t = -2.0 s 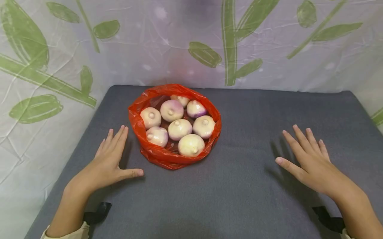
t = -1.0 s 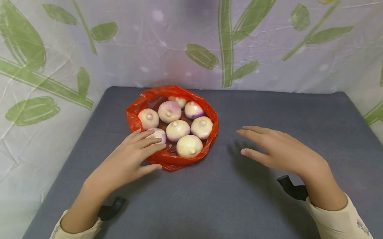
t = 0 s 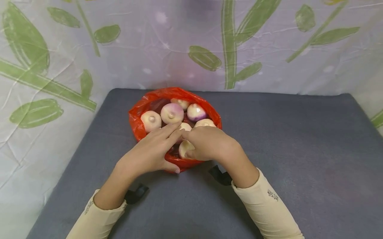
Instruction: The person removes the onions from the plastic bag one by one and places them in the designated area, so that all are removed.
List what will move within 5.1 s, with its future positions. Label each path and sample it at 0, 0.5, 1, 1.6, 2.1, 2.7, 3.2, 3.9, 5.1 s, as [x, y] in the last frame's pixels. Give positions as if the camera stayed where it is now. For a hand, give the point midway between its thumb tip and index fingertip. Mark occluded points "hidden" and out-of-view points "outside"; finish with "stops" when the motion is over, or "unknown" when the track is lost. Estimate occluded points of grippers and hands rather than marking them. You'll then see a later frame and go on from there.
peeled white-purple onion: [189, 149] [191, 149] [191, 150] [190, 148] [191, 147] [194, 145] [197, 141] [206, 130] [212, 112]
right hand: [185, 149] [186, 151] [188, 149] [188, 148] [188, 147] [190, 145] [192, 139] [199, 129] [207, 111]

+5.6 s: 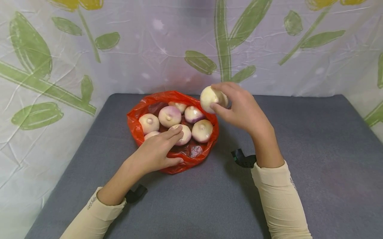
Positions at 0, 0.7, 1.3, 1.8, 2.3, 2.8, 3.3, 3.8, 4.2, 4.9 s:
peeled white-purple onion: [213, 99] [217, 90] [222, 90] [222, 94] [224, 99] [223, 104] [226, 105] [216, 99] stops
right hand: [208, 98] [216, 89] [218, 88] [216, 94] [217, 100] [217, 105] [225, 105] [217, 108] [219, 108] [214, 104]

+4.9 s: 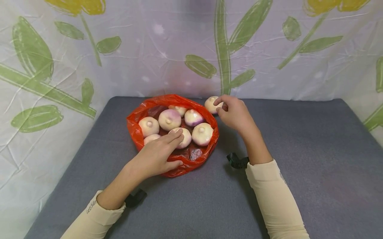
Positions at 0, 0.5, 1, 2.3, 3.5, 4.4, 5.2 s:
right hand: [213, 108] [201, 119] [197, 130] [198, 136] stops

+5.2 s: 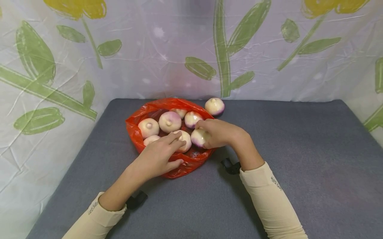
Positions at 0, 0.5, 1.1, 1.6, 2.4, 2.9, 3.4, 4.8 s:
peeled white-purple onion: [201, 137] [200, 137] [199, 136] [198, 134] [198, 133] [201, 131] [201, 128] [206, 123]
right hand: [196, 138] [195, 138] [194, 136] [194, 134] [195, 134] [196, 131] [196, 129] [200, 124]

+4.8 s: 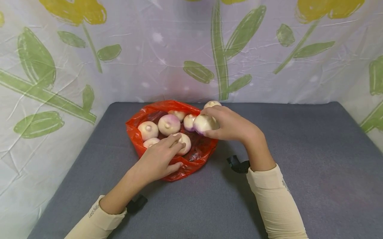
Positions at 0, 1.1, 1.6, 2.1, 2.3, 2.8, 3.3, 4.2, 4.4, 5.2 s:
peeled white-purple onion: [205, 125] [215, 116] [225, 110] [230, 105] [232, 104] [233, 108] [234, 111] [234, 109] [234, 109] hidden
right hand: [199, 126] [211, 116] [219, 110] [225, 105] [227, 104] [228, 107] [228, 109] [229, 109] [230, 108] [211, 101]

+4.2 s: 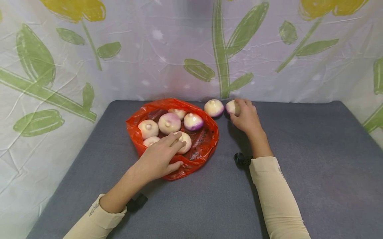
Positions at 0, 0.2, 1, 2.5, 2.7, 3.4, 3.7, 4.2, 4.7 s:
peeled white-purple onion: [193, 121] [193, 121] [193, 121] [192, 125] [194, 128] [201, 138] stops
right hand: [230, 108] [230, 107] [212, 99] [188, 125] [191, 124] [198, 135] stops

